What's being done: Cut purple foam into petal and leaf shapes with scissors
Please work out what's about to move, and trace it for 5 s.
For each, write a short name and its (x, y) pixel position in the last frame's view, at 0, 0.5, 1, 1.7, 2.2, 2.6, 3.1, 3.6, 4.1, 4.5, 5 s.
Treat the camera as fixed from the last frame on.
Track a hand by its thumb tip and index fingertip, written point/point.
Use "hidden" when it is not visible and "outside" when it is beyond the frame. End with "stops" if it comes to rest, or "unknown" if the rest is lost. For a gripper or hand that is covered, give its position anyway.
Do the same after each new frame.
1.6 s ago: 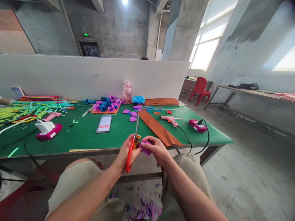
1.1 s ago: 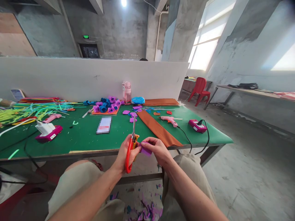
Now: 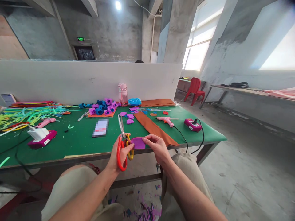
red and yellow scissors: (124, 139) (127, 140) (130, 141) (128, 141) (127, 140) (122, 116) (120, 113) (128, 133) (127, 134) (130, 132) (130, 132)
purple petal piece: (138, 143) (140, 146) (142, 151) (140, 148) (138, 148) (124, 124) (124, 119) stops
left hand: (135, 142)/(130, 135) (138, 146)/(133, 135) (139, 149)/(137, 140) (137, 147)/(135, 138) (137, 148)/(134, 141) (122, 122)/(123, 117) (121, 114)/(122, 112) (128, 132)/(127, 132) (126, 137)/(128, 133) (123, 125)/(126, 126) (124, 120)/(123, 119)
right hand: (143, 138)/(143, 141) (143, 141)/(142, 139) (140, 144)/(140, 147) (141, 140)/(138, 147) (136, 150)/(138, 152) (144, 139)/(145, 143) (140, 142)/(142, 147) (136, 136)/(137, 142) (134, 137)/(136, 144) (136, 138)/(137, 144) (137, 138)/(139, 143)

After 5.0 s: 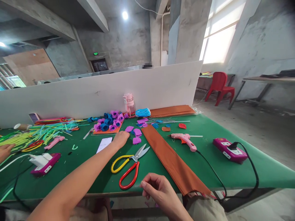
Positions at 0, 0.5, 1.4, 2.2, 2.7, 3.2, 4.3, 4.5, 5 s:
long brown strip: (170, 158) (170, 158) (170, 158) (170, 158) (170, 158) (170, 158) (166, 154) (161, 154) (163, 159)
left hand: (130, 139)/(129, 136) (127, 138)/(126, 137) (126, 134)/(125, 133) (131, 131)/(130, 129) (143, 128)/(145, 129) (155, 122)/(154, 120) (139, 132)/(138, 129) stops
right hand: (140, 182)/(143, 189) (142, 182)/(145, 190) (144, 183)/(146, 191) (146, 181)/(149, 189) (143, 182)/(145, 189) (151, 182)/(153, 189) (191, 191)/(184, 192) (179, 195)/(174, 196) (205, 195)/(199, 194)

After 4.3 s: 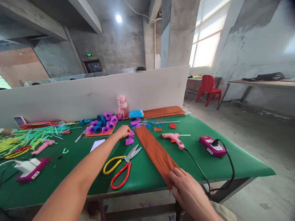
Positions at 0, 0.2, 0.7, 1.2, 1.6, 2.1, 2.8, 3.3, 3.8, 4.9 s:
purple petal piece: hidden hidden hidden hidden hidden (128, 127) (172, 186) (168, 196) (157, 214) (159, 218)
long brown strip: (157, 153) (152, 154) (154, 159) (153, 159) (154, 159) (154, 159) (152, 151) (152, 156) (149, 168) (150, 170)
left hand: (132, 133)/(131, 131) (132, 133)/(132, 131) (132, 132)/(131, 131) (132, 130)/(131, 128) (131, 131)/(130, 129) (131, 125)/(130, 126) (167, 184)/(166, 189) (151, 192)/(161, 189) (151, 211)/(158, 220) outside
right hand: (178, 186)/(172, 187) (167, 190)/(162, 192) (188, 188)/(184, 188) (184, 188)/(179, 184) (182, 190)/(178, 194) (178, 189)/(175, 195) (177, 182)/(171, 191) (171, 192)/(173, 205) (160, 212)/outside (157, 207)/(157, 217)

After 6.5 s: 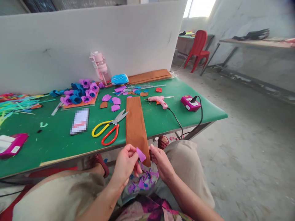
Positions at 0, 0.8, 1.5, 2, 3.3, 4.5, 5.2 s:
left hand: (142, 150)/(138, 154) (134, 153)/(131, 161) (136, 156)/(140, 157) (137, 157)/(141, 157) (135, 153)/(135, 155) (143, 154)/(142, 152) (144, 154)/(143, 152)
right hand: (150, 145)/(142, 153) (143, 150)/(145, 156) stops

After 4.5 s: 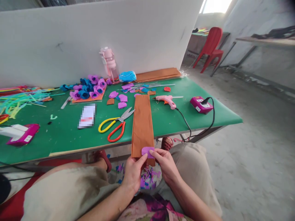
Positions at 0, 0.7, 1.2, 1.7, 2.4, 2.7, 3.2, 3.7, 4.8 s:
purple petal piece: (147, 152) (149, 151) (149, 151) (148, 150) (148, 150) (150, 148) (151, 146) (151, 150) (150, 151)
left hand: (149, 154)/(147, 151) (150, 154)/(148, 151) (150, 154)/(147, 151) (148, 153)/(147, 149) (143, 156)/(142, 158) (144, 148)/(146, 142) (147, 140)/(150, 142) (150, 142)/(152, 145) (152, 144)/(151, 147)
right hand: (150, 151)/(147, 153) (149, 150)/(145, 153) (148, 150)/(145, 153) (154, 149)/(154, 160) (150, 152)/(150, 157) (150, 150)/(147, 150) (162, 141)/(151, 148) (156, 144)/(152, 149) (151, 148)/(148, 151)

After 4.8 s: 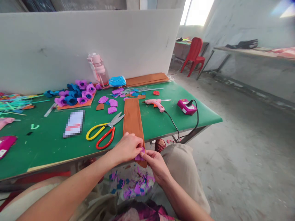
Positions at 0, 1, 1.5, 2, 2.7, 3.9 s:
red and yellow scissors: (111, 125) (111, 125) (110, 127) (102, 201) (123, 179) (124, 179)
purple petal piece: (140, 156) (140, 155) (138, 156) (130, 154) (130, 157) (131, 157)
long brown strip: (133, 125) (133, 130) (131, 131) (127, 131) stops
left hand: (141, 148)/(140, 152) (105, 147)/(105, 150) (100, 140)/(103, 128) (103, 218)/(108, 206) (118, 196)/(122, 186) (121, 195)/(124, 187)
right hand: (140, 152)/(138, 157) (140, 154)/(141, 160) (138, 156)/(139, 162) (131, 155)/(130, 159) (130, 158)/(130, 159) (130, 158)/(130, 159)

